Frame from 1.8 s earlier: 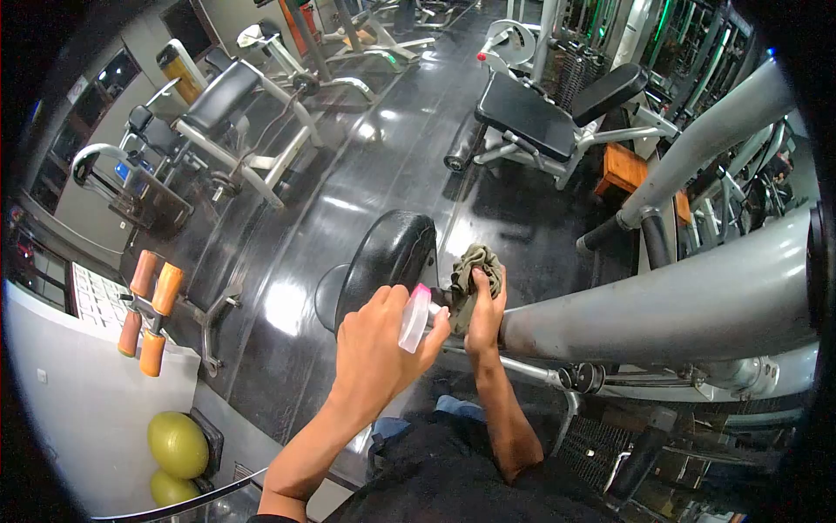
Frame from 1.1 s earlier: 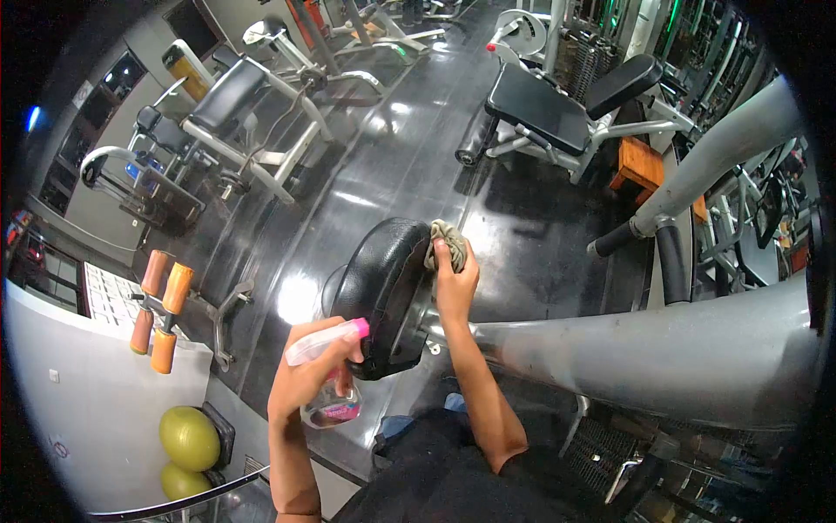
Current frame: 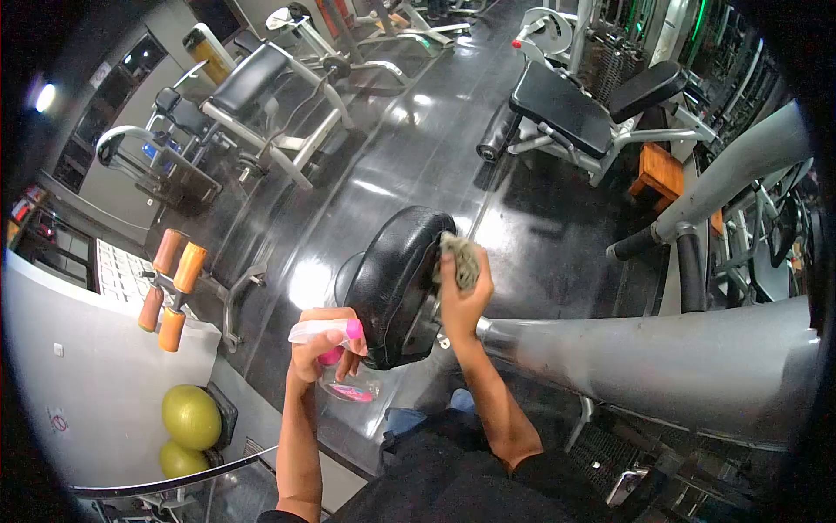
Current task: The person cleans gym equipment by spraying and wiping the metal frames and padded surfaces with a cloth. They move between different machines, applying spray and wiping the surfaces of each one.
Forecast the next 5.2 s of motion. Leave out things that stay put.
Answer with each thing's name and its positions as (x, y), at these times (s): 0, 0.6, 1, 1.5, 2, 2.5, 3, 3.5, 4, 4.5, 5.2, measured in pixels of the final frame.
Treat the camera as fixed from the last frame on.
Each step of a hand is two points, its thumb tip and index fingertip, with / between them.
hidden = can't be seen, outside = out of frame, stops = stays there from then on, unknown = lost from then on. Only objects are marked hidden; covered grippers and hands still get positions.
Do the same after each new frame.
clear spray bottle with pink nozzle: (340, 358) (341, 362) (342, 362) (342, 364) (339, 365) (350, 376) (349, 400) (352, 411) (358, 411) (370, 401) (357, 392)
olive green cleaning cloth: (458, 260) (465, 252) (438, 308) (420, 344) (398, 367) (413, 365) (423, 336) (416, 366) (434, 350) (427, 367) (440, 347)
left hand: (334, 331)/(354, 347) (333, 333)/(353, 347) (331, 335)/(353, 348) (323, 337)/(350, 349) (323, 338)/(352, 350) (338, 359)/(361, 364) (341, 384)/(359, 388) (350, 391)/(363, 399) (356, 390)/(368, 398) (368, 382)/(377, 387) (352, 372)/(362, 380)
right hand: (438, 255)/(449, 243) (454, 243)/(461, 238) (423, 303)/(431, 292) (407, 334)/(414, 321) (384, 363)/(393, 348) (397, 360)/(408, 345) (407, 332)/(419, 322) (410, 355)/(417, 351) (426, 340)/(435, 337) (432, 347)/(436, 345) (439, 328)/(447, 327)

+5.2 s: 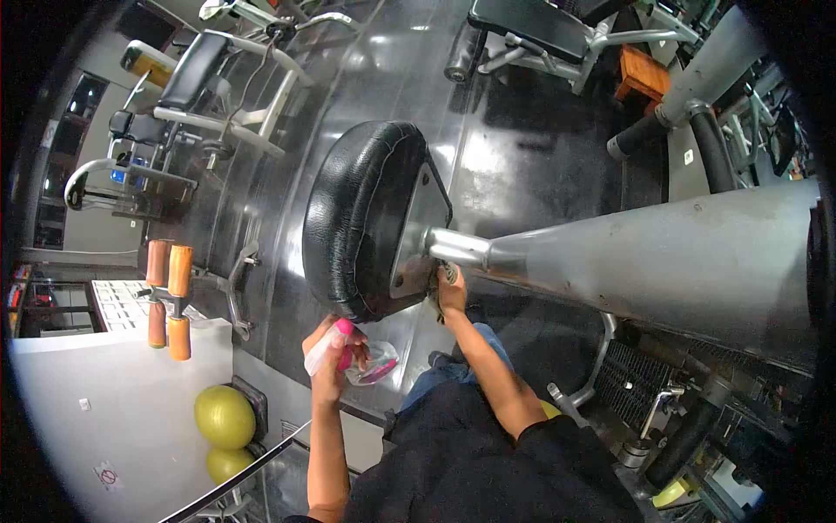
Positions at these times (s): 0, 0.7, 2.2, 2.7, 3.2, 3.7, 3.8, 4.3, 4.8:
clear spray bottle with pink nozzle: (350, 354) (318, 344) (316, 306) (316, 310) (314, 317) (315, 320) (319, 318) (317, 328) (332, 327)
olive green cleaning cloth: (443, 282) (425, 279) (450, 209) (447, 225) (449, 222) (440, 232) (438, 233) (470, 243) (445, 237)
left hand: (337, 334)/(355, 339) (346, 342)/(345, 330) (321, 297)/(344, 292) (325, 293)/(344, 293) (323, 285)/(346, 289) (325, 277)/(343, 288) (327, 275)/(345, 286) (328, 283)/(347, 290) (337, 283)/(351, 294)
right hand: (438, 262)/(447, 259) (413, 264)/(417, 251) (445, 186)/(461, 186) (442, 199)/(460, 185) (438, 185)/(446, 180) (442, 237)/(448, 214) (450, 232)/(447, 213) (455, 214)/(463, 208) (453, 237)/(451, 228)

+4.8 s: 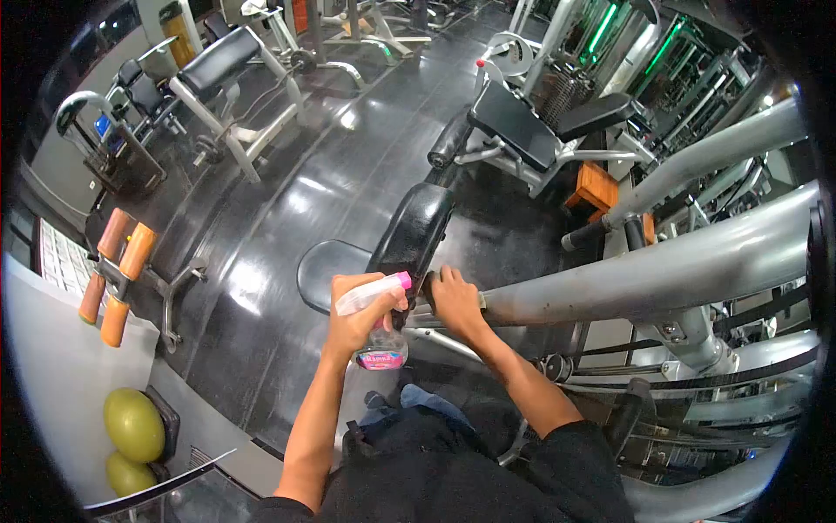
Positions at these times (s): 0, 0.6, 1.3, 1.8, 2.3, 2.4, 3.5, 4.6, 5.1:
clear spray bottle with pink nozzle: (379, 323) (380, 319) (377, 321) (379, 320) (417, 366) (426, 359) (373, 392) (386, 381) (402, 378)
olive green cleaning cloth: (434, 288) (439, 356) (422, 320) (443, 355) (466, 372) (464, 378) (420, 321) (463, 347) (485, 341)
left hand: (399, 287)/(400, 300) (388, 284)/(394, 296) (390, 281)/(397, 293) (391, 282)/(398, 293) (443, 358)/(430, 358) (448, 351)/(434, 353) (392, 380)/(381, 388) (406, 375)/(396, 379) (424, 373)/(411, 378)
right hand: (440, 289)/(439, 281) (443, 333)/(442, 333) (445, 306)/(433, 297) (466, 335)/(452, 329) (484, 357)/(478, 349) (481, 364)/(478, 356) (445, 309)/(436, 299) (486, 332)/(485, 324) (504, 316)/(498, 310)

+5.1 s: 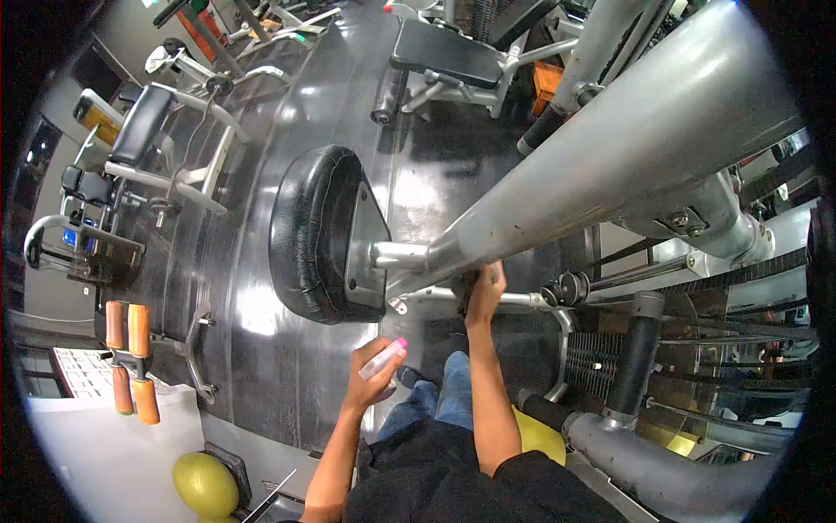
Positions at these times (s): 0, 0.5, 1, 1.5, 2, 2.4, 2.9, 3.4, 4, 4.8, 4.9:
clear spray bottle with pink nozzle: (381, 362) (383, 363) (373, 369) (360, 378) (349, 380) (372, 377) (401, 378) (407, 389) (412, 385) stops
olive green cleaning cloth: (466, 290) (456, 290) (400, 303) (455, 218) (479, 201) (483, 220) (455, 202) (467, 230) (497, 271) (493, 284) (496, 282)
left hand: (402, 350)/(393, 358) (404, 349)/(394, 356) (391, 355)/(382, 363) (375, 360)/(370, 371) (361, 360)/(359, 372) (384, 356)/(384, 359) (412, 356)/(410, 361) (417, 365)/(417, 373) (420, 360)/(421, 368) (421, 352)/(423, 361) (421, 353)/(423, 365)
right hand: (478, 255)/(471, 251) (457, 280)/(472, 274) (399, 299)/(408, 278) (410, 247)/(412, 244) (430, 232)/(433, 232) (447, 269)/(447, 262) (414, 239)/(411, 230) (438, 262)/(435, 256) (504, 270)/(489, 269) (499, 290)/(488, 286) (501, 288)/(490, 282)

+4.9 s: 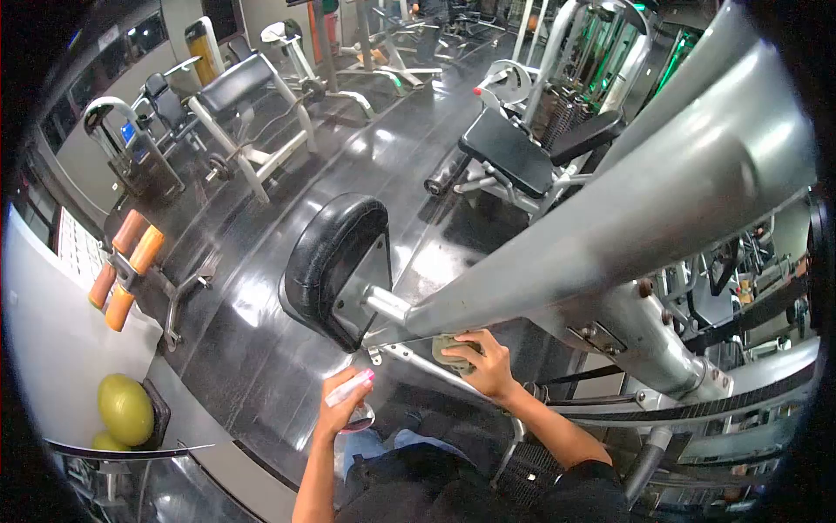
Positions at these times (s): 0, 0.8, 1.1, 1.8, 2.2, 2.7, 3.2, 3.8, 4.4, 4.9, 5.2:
clear spray bottle with pink nozzle: (354, 396) (370, 379) (369, 380) (376, 376) (366, 374) (362, 370) (351, 375) (341, 388) (348, 384) stops
olive green cleaning cloth: (453, 352) (468, 350) (454, 353) (493, 344) (430, 361) (476, 300) (471, 288) (477, 282) (490, 293) (508, 311) (534, 307)
left hand: (370, 378)/(368, 390) (387, 360)/(385, 370) (386, 361)/(383, 371) (398, 361)/(393, 368) (386, 358)/(383, 367) (381, 350)/(379, 360) (368, 354)/(369, 365) (351, 362)/(356, 371) (363, 366)/(366, 374) (368, 365)/(369, 373) (372, 364)/(372, 371)
right hand: (456, 359)/(448, 349) (479, 328)/(487, 319) (463, 332)/(473, 326) (477, 335)/(491, 326) (431, 366)/(416, 343) (432, 350)/(431, 329) (419, 308)/(421, 303) (428, 283)/(431, 277) (433, 300)/(435, 290) (458, 326)/(463, 314) (532, 332)/(548, 324)

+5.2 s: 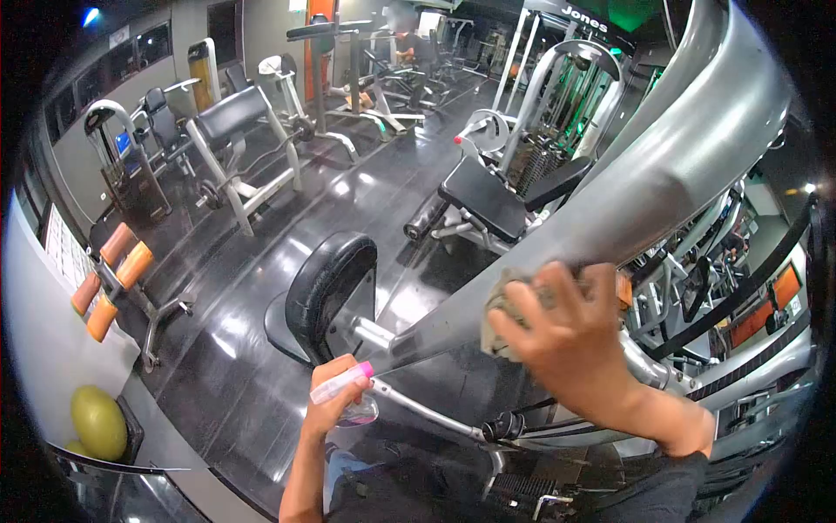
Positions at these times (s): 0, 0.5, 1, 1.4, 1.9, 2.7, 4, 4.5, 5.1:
clear spray bottle with pink nozzle: (350, 391) (358, 391) (394, 332) (409, 312) (347, 294) (363, 278) (449, 310) (494, 289) (558, 229)
olive green cleaning cloth: (508, 315) (484, 341) (490, 309) (543, 253) (535, 251) (572, 189) (657, 243) (735, 184) (714, 217)
left hand: (368, 376)/(367, 385) (376, 381)/(375, 387) (428, 300)/(421, 319) (446, 274)/(444, 290) (377, 271)/(380, 285) (399, 249)/(399, 269) (496, 263)/(482, 286) (549, 233)/(528, 263) (613, 134)/(586, 190)
right hand: (508, 334)/(520, 328) (492, 353)/(493, 340) (499, 321)/(493, 302) (558, 247)/(557, 217) (541, 207)/(546, 196) (593, 173)/(595, 173) (639, 246)/(655, 244) (702, 200)/(747, 168) (703, 193)/(748, 180)

